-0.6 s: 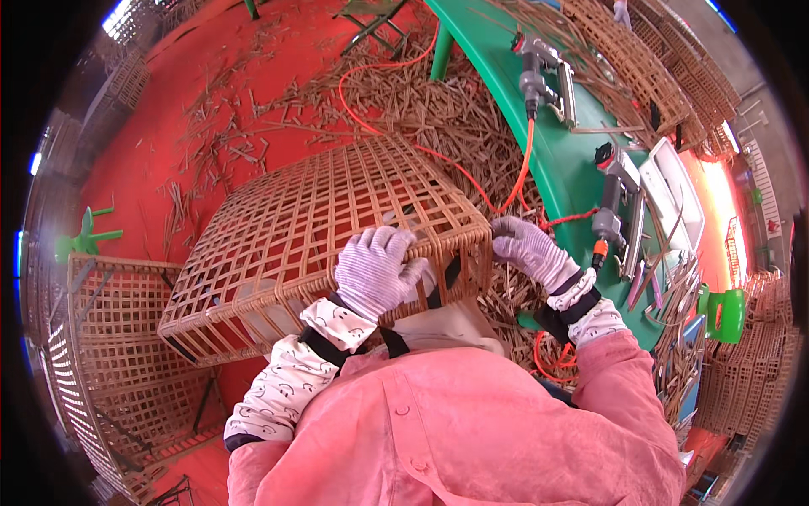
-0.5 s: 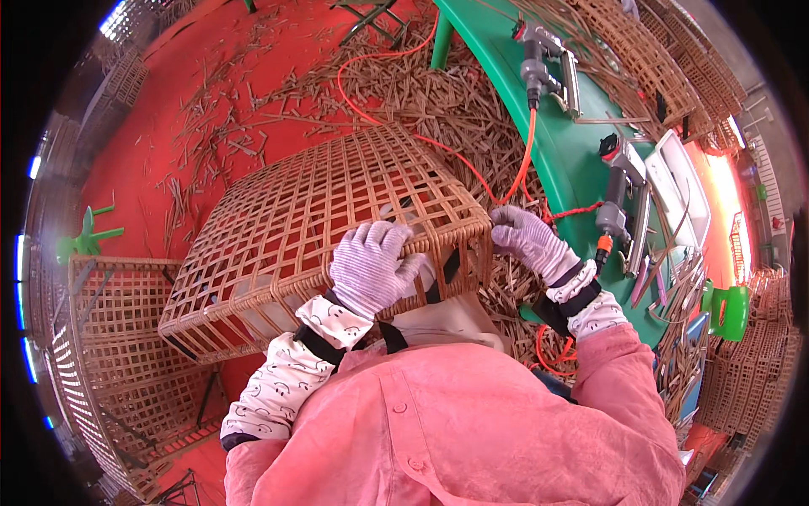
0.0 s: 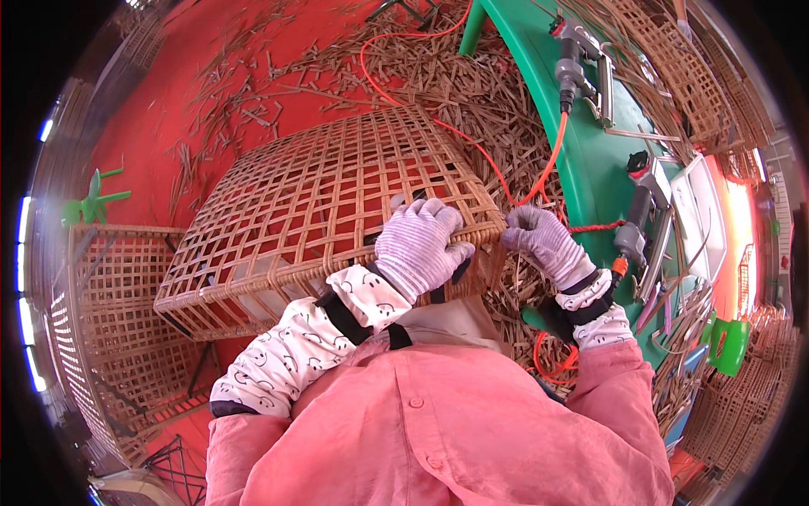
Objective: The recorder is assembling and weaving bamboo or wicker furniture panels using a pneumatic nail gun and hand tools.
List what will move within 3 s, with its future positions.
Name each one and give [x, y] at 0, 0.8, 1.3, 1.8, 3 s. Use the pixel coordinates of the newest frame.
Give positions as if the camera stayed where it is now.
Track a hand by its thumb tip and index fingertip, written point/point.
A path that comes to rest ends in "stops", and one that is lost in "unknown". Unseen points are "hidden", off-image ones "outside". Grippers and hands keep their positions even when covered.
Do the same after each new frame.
woven wicker basket panel: [335, 221] [308, 228] [270, 233] [265, 265] [252, 283]
left hand: [466, 249]/[451, 223] [288, 309]/[309, 300] [201, 279]/[223, 272] [196, 280]/[213, 278] [222, 346]/[206, 349]
right hand: [500, 237]/[505, 228] [477, 175]/[474, 149] [383, 188]/[382, 174] [299, 379]/[274, 330] [325, 288]/[313, 255]

